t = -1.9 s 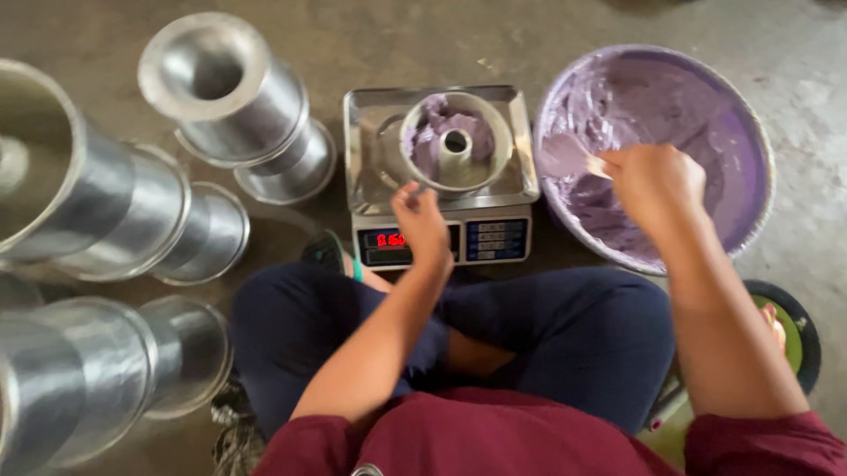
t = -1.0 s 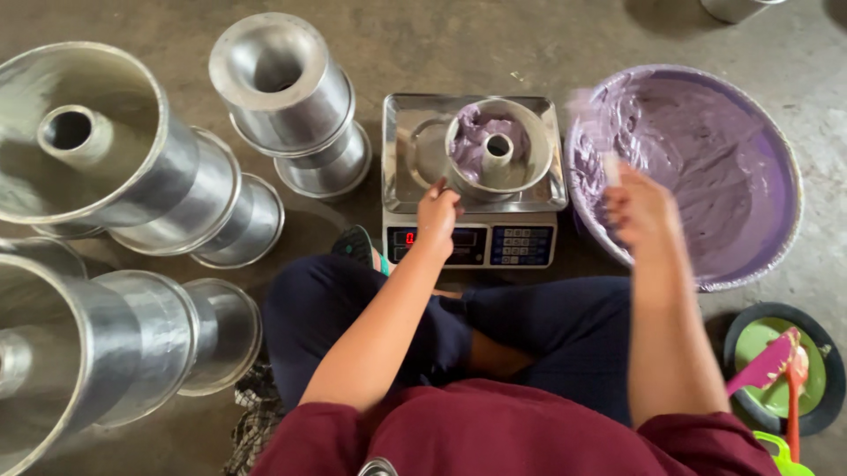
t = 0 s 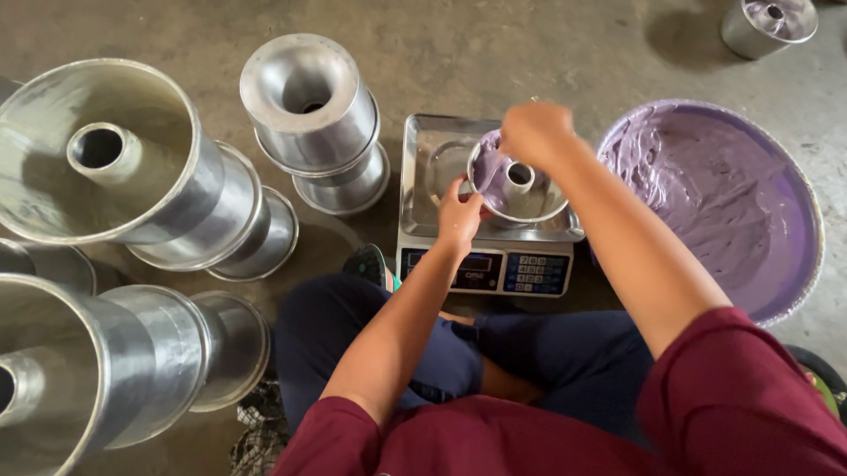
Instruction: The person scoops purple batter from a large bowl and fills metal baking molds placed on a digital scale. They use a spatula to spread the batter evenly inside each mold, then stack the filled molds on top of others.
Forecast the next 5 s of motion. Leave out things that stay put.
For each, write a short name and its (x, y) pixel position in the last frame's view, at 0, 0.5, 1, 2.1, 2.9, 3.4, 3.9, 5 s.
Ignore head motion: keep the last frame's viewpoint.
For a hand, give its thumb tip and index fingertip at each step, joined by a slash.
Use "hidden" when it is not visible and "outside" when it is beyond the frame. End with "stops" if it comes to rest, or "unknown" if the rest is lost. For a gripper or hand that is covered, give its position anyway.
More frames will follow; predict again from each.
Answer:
white-handled spatula: (500, 159) (491, 154) (471, 160) (498, 142) (541, 89) (605, 6) outside (608, 59)
small metal tube mold: (519, 178) (519, 188) (510, 179) (490, 171) (483, 126) (533, 57) (785, 64) (785, 64)
small metal tube mold: (307, 98) (307, 98) (307, 98) (307, 98) (307, 98) (307, 98) (307, 98) (471, 108)
left hand: (481, 197)/(472, 174) (473, 176)/(476, 166) (464, 165)/(467, 161) (446, 171)/(439, 166) (444, 135)/(434, 124) (504, 104)/(505, 94) (554, 110)/(565, 75) (450, 106)/(416, 74)
right hand: (510, 147)/(518, 142) (506, 139)/(509, 125) (488, 156)/(490, 144) (517, 134)/(519, 132) (575, 116)/(576, 108) (625, 46)/(625, 35) (637, 36)/(632, 24) (620, 124)/(587, 113)

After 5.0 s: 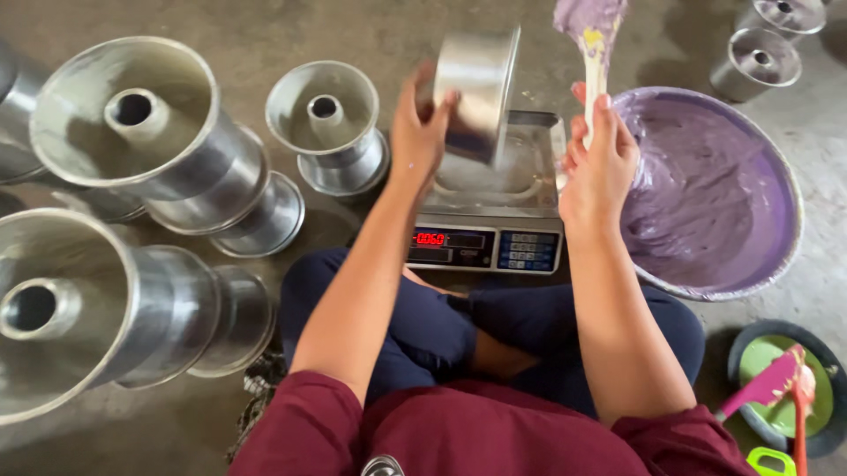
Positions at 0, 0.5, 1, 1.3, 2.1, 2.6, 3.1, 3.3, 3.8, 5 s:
white-handled spatula: (593, 42) (607, 102) (702, 222) (638, 230) (606, 243) (703, 110) (668, 117) (653, 140) (669, 218) (702, 124)
small metal tube mold: (474, 95) (513, 169) (578, 168) (561, 158) (544, 160) (604, 171) (612, 185) (614, 185) (580, 166) (615, 170)
left hand: (455, 95)/(423, 67) (479, 167)/(472, 182) (541, 170)/(539, 180) (524, 162)/(522, 170) (509, 164)/(502, 173) (568, 168)/(546, 177) (574, 172)/(565, 189) (576, 173)/(551, 184) (536, 170)/(536, 177) (586, 181)/(572, 187)
right hand: (605, 99)/(577, 92) (628, 150)/(605, 148) (715, 239)/(710, 232) (673, 232)/(663, 231) (622, 252)/(620, 254) (727, 148)/(729, 136) (733, 139)/(731, 143) (717, 149)/(704, 149) (688, 220)/(695, 217) (758, 154)/(756, 149)

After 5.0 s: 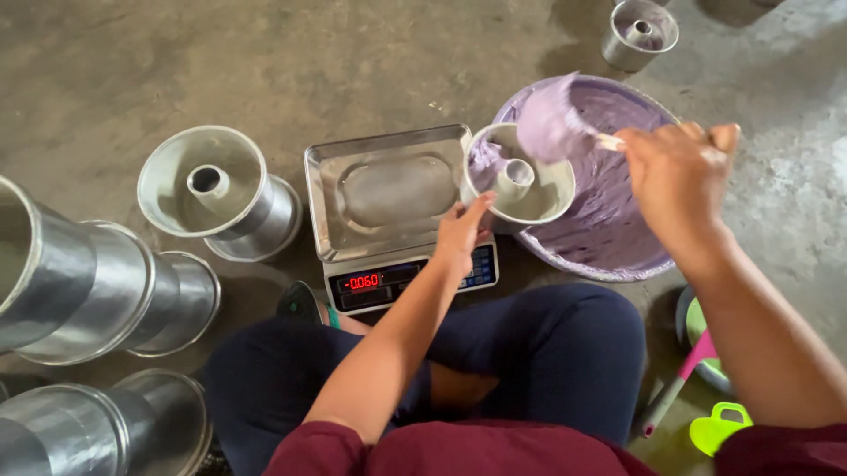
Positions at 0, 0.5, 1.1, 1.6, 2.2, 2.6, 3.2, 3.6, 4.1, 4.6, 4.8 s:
white-handled spatula: (576, 130) (507, 139) (442, 111) (442, 130) (429, 147) (381, 185) (387, 196) (408, 134) (414, 140) (408, 151) (393, 158)
small metal tube mold: (517, 177) (483, 178) (402, 191) (398, 190) (398, 190) (410, 186) (427, 196) (413, 186) (405, 189) stops
left hand: (490, 196)/(483, 201) (465, 208)/(441, 199) (390, 233)/(379, 233) (335, 211)/(324, 199) (358, 208)/(347, 197) (386, 219)/(376, 209) (381, 195)/(382, 188) (392, 225)/(382, 225) (389, 228)/(383, 229) (370, 223)/(373, 220) (354, 184)/(346, 178)
right hand: (629, 150)/(627, 146) (557, 147)/(545, 133) (455, 147)/(450, 143) (460, 165)/(453, 157) (456, 174)/(454, 166) (405, 183)/(413, 189) (405, 181)/(406, 178) (423, 110)/(429, 102) (426, 122)/(441, 111) (433, 144)/(442, 146) (407, 152)/(412, 150)

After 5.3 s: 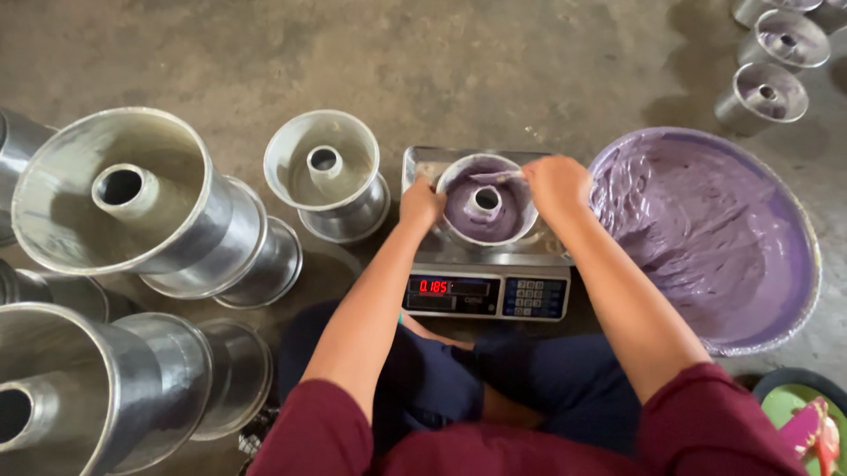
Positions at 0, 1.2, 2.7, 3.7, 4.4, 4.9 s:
white-handled spatula: (503, 176) (579, 20) (688, 230) (628, 274) (677, 175) (674, 175)
small metal tube mold: (486, 201) (836, 177) stops
small metal tube mold: (324, 164) (324, 164) (556, 198) (550, 202) (597, 217) (609, 233)
left hand: (443, 196)/(435, 189) (620, 118)/(622, 123) (518, 224)/(499, 224) (502, 218)/(499, 214) (556, 230)/(534, 222) (562, 238)/(549, 234)
right hand: (528, 173)/(526, 180) (595, 55)/(598, 44) (707, 260)/(705, 250) (671, 289)/(663, 287) (712, 208)/(715, 193) (738, 190)/(730, 191)

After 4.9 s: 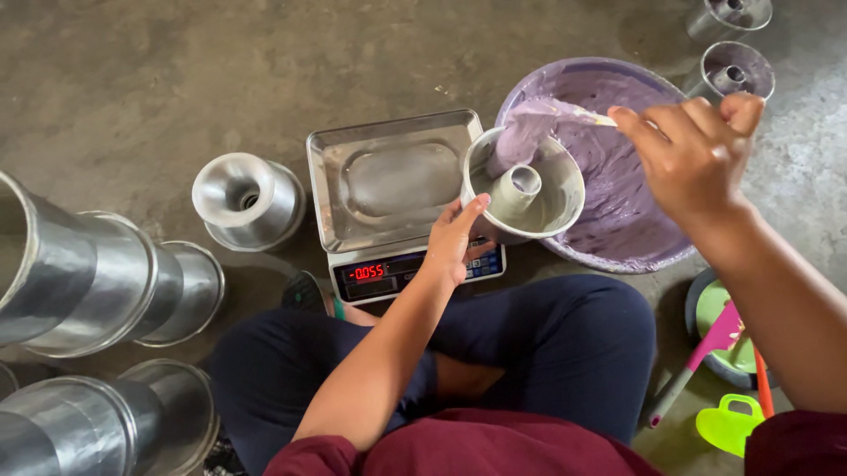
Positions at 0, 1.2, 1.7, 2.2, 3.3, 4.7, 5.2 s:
white-handled spatula: (566, 115) (542, 219) (563, 102) (496, 124) (445, 134) (390, 171) (398, 158)
small metal tube mold: (523, 185) (457, 165) (493, 160) (470, 171) (404, 191) (423, 185) (430, 196)
left hand: (483, 199)/(476, 197) (420, 199)/(423, 199) (483, 201)/(475, 196) (472, 214)/(434, 206) (322, 210)/(316, 199) (398, 217)/(383, 196) (387, 209)/(382, 198)
right hand: (626, 119)/(620, 121) (552, 226)/(554, 233) (612, 127)/(608, 126) (536, 131)/(536, 124) (467, 169)/(458, 162) (403, 158)/(401, 139) (405, 147)/(410, 121)

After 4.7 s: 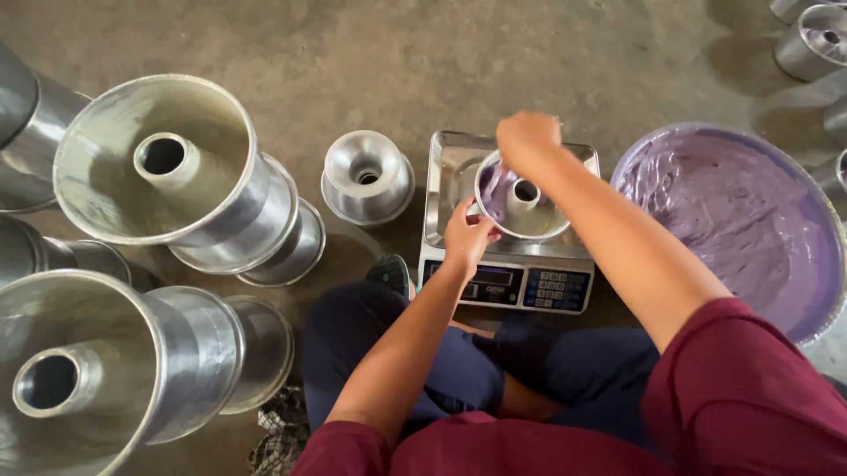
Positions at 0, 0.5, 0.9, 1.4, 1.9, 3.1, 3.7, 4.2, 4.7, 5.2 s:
white-handled spatula: (500, 175) (505, 165) (483, 167) (497, 162) (495, 163) (552, 157) (535, 187) (543, 128) (608, 45) (576, 48)
small metal tube mold: (524, 196) (524, 208) (517, 193) (508, 189) (505, 190) (511, 198) (511, 198) (516, 163) (498, 84) hidden
left hand: (491, 220)/(479, 197) (477, 210)/(473, 199) (465, 180)/(466, 174) (454, 183)/(450, 178) (461, 185)/(455, 174) (420, 188)/(423, 185) (435, 208)/(434, 205) (480, 179)/(473, 178) (486, 87)/(481, 99) (541, 115)/(547, 82)
right hand: (517, 166)/(520, 147) (515, 157)/(527, 134) (506, 169)/(504, 153) (518, 155)/(520, 144) (525, 152)/(525, 149) (578, 205)/(572, 199) (555, 229)/(552, 212) (555, 168)/(551, 156) (604, 83)/(602, 73) (577, 90)/(571, 83)

